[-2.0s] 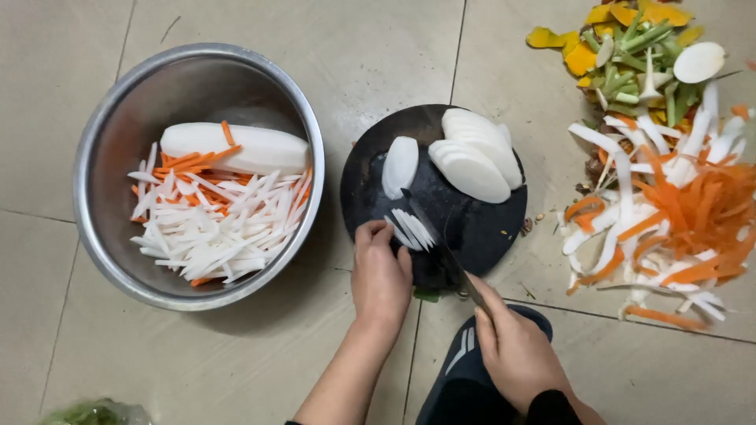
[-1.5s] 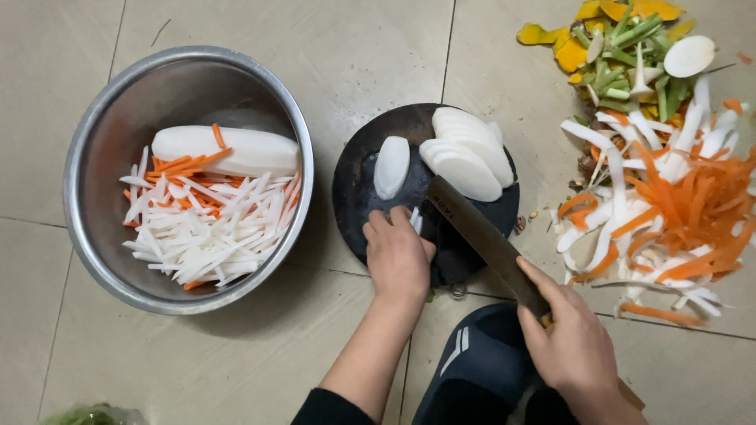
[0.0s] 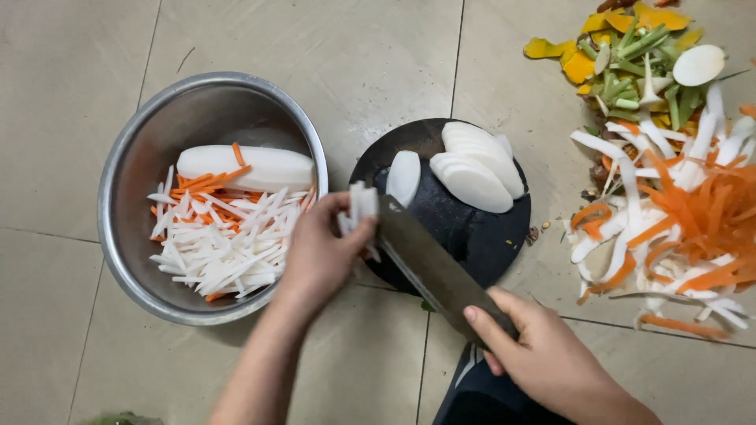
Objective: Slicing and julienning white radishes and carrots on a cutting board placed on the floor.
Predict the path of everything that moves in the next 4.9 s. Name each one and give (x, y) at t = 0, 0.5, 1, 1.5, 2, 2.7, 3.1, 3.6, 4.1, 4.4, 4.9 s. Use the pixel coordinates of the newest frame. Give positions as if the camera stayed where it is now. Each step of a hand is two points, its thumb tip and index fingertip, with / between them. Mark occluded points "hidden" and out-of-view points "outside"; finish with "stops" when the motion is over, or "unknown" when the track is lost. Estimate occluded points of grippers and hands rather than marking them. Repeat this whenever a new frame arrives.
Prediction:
cleaver with wooden handle: (442, 274) (413, 262) (425, 247) (465, 234) (492, 222) (485, 220) (477, 224) (440, 255) (455, 231) (436, 254) (432, 266)
bunch of white radish strips: (361, 213) (187, 235) hidden hidden hidden hidden hidden hidden hidden hidden hidden
oval white radish slice: (403, 178) (403, 178) (403, 178) (403, 178) (403, 178) (406, 174) (408, 167) (372, 227) (398, 234) (402, 234) (399, 228)
left hand: (369, 225)/(362, 208) (193, 240)/(201, 246) (171, 235)/(168, 219) (170, 256)/(157, 208) (380, 209)/(391, 159) (396, 174)/(375, 142) (416, 176)/(389, 159) (365, 233)/(348, 206) (401, 252)/(371, 211) (407, 261)/(381, 211) (382, 213)/(382, 221)
right hand: (474, 317)/(472, 340) (449, 313)/(447, 334) (455, 301)/(450, 321) (490, 291)/(482, 303) (512, 282)/(512, 300) (502, 279)/(499, 292) (495, 282)/(492, 294) (468, 294)/(472, 290) (485, 283)/(477, 249) (462, 310)/(455, 268) (467, 331)/(454, 284)

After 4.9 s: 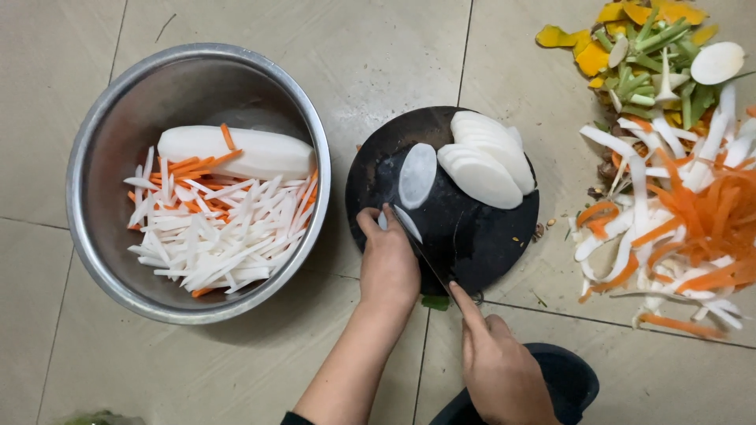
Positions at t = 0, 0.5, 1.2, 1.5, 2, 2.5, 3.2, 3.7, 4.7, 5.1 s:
cleaver with wooden handle: (435, 267) (432, 266) (430, 260) (432, 272) (418, 244) (429, 274) (432, 259) (427, 275) (428, 268) (419, 270)
oval white radish slice: (402, 226) (400, 227) (402, 231) (402, 233) (402, 234) (399, 236) (403, 235) (394, 235) (391, 233) (389, 237)
left hand: (385, 210)/(383, 218) (386, 211)/(380, 218) (390, 223)/(379, 211) (392, 225)/(377, 209) (396, 256)/(379, 209) (391, 256)/(383, 215) (396, 257)/(383, 217) (390, 257)/(378, 220) (386, 256)/(373, 216) (382, 253)/(378, 224)
right hand: (470, 335)/(457, 286) (467, 333)/(458, 287) (461, 322)/(447, 277) (469, 337)/(454, 290) (449, 306)/(437, 268) (463, 338)/(450, 292) (471, 322)/(453, 281) (467, 337)/(449, 293) (466, 333)/(449, 287) (455, 334)/(439, 290)

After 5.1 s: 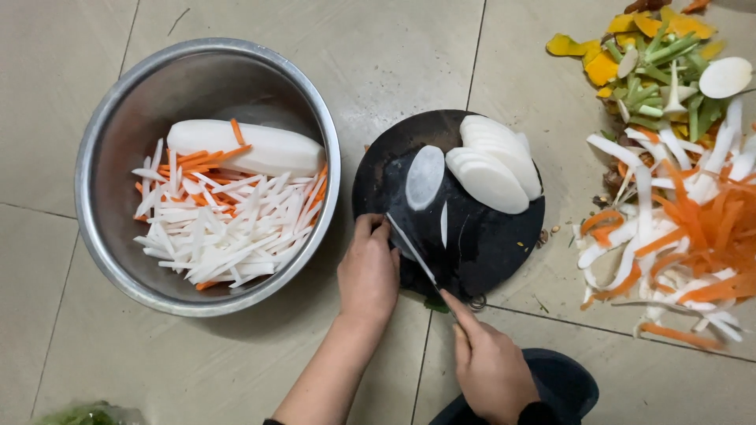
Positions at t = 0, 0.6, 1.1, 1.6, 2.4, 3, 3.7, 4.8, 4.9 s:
cleaver with wooden handle: (428, 274) (435, 266) (439, 272) (445, 280) (434, 276) (418, 257) (502, 250) (495, 275) (454, 271)
small bunch of white radish strips: hidden hidden hidden hidden (415, 223) (415, 223) (421, 220) (413, 206) (365, 196)
left hand: (392, 256)/(390, 227) (393, 252)/(385, 227) (390, 237)/(388, 243) (391, 239)/(390, 243) (389, 240)/(388, 243) (389, 243)/(388, 246) (412, 223)/(401, 215) (404, 231)/(401, 205) (356, 227)/(349, 195)
right hand: (462, 339)/(447, 295) (466, 330)/(453, 291) (479, 340)/(460, 295) (488, 347)/(469, 307) (475, 342)/(455, 301) (455, 316)/(437, 277) (548, 342)/(539, 288) (543, 334)/(527, 280) (517, 329)/(495, 272)

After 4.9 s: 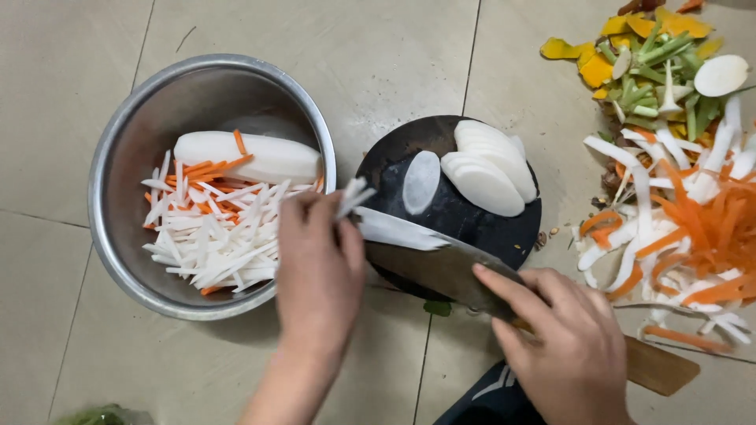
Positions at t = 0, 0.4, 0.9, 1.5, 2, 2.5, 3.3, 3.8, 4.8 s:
cleaver with wooden handle: (443, 269) (324, 274) (310, 289) (496, 238) (489, 228) (467, 237) (450, 249) (447, 227) (436, 219)
thin oval white radish slice: (421, 182) (421, 182) (421, 182) (426, 176) (425, 182) (424, 215) (426, 214) (431, 221) (430, 223)
left hand: (346, 227)/(340, 197) (175, 245)/(163, 203) (244, 229)/(234, 214) (404, 217)/(422, 145) (398, 216)/(432, 151) (429, 249)/(408, 183) (420, 219)/(410, 195) (417, 233)/(415, 198) (417, 231)/(415, 197)
right hand: (505, 325)/(482, 269) (387, 319)/(354, 268) (389, 329)/(354, 284) (505, 326)/(524, 282) (493, 308)/(506, 272) (488, 312)/(486, 271) (472, 315)/(469, 270) (473, 298)/(464, 258) (462, 282)/(455, 246)

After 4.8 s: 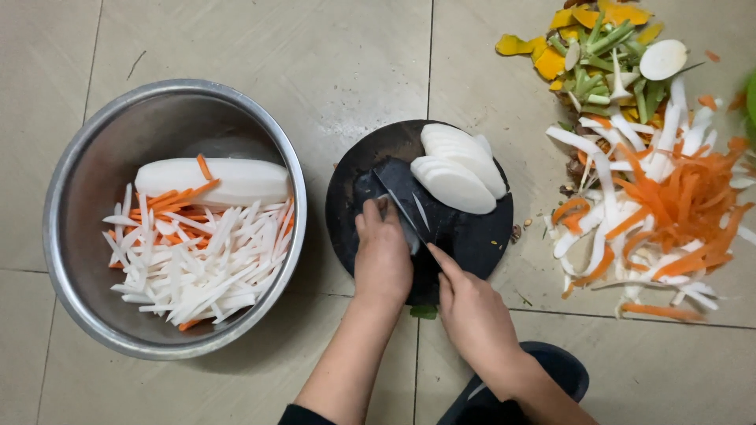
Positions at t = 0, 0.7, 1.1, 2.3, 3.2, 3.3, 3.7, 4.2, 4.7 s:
cleaver with wooden handle: (411, 224) (422, 247) (410, 224) (407, 228) (395, 223) (392, 222) (408, 241) (402, 247) (392, 226)
thin oval white radish slice: (406, 227) (402, 225) (405, 225) (400, 227) (385, 223) stops
left hand: (394, 237)/(388, 203) (396, 234)/(389, 207) (399, 247)/(389, 208) (394, 232)/(391, 214) (388, 230)/(389, 223) (386, 238)/(386, 226) (379, 236)/(380, 231) stops
right hand: (443, 284)/(432, 249) (457, 313)/(444, 272) (442, 282)/(431, 248) (441, 291)/(429, 256) (427, 289)/(416, 255) (425, 285)/(413, 249) (446, 313)/(429, 270) (443, 322)/(428, 280) (427, 295)/(413, 259)

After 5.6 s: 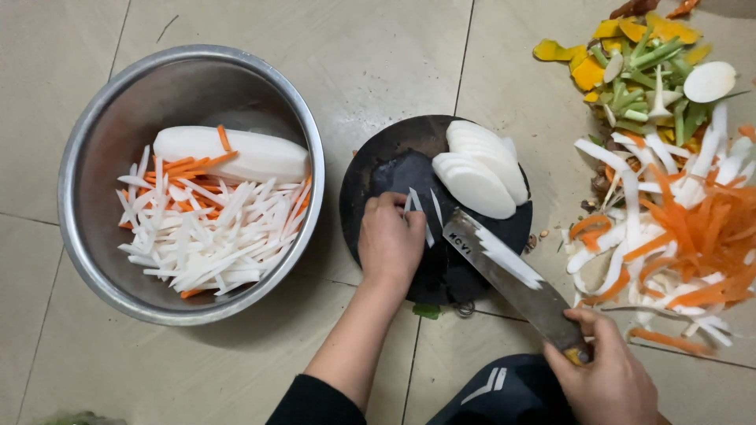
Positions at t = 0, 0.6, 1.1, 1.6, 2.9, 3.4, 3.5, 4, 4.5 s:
cleaver with wooden handle: (513, 279) (517, 281) (478, 271) (328, 274) (557, 232) (571, 238) (572, 241) (583, 247) (467, 249)
few thin white radish strips: (417, 213) (449, 213) (379, 197) hidden hidden hidden hidden hidden hidden
oval white radish slice: (482, 194) (482, 194) (482, 194) (482, 194) (482, 194) (496, 193) (496, 194) (490, 217) (412, 235)
left hand: (410, 216)/(405, 206) (447, 234)/(437, 210) (380, 223)/(378, 197) (223, 245)/(180, 173) (483, 198)/(486, 187) (497, 188)/(504, 177) (492, 190)/(502, 177) (493, 212)/(500, 200) (417, 252)/(390, 222)
right hand: (551, 358)/(574, 319) (560, 351)/(575, 311) (530, 347)/(548, 299) (397, 334)/(393, 283) (535, 316)/(568, 294) (545, 318)/(573, 299) (546, 322)/(574, 302) (556, 326)/(586, 308) (486, 325)/(484, 282)

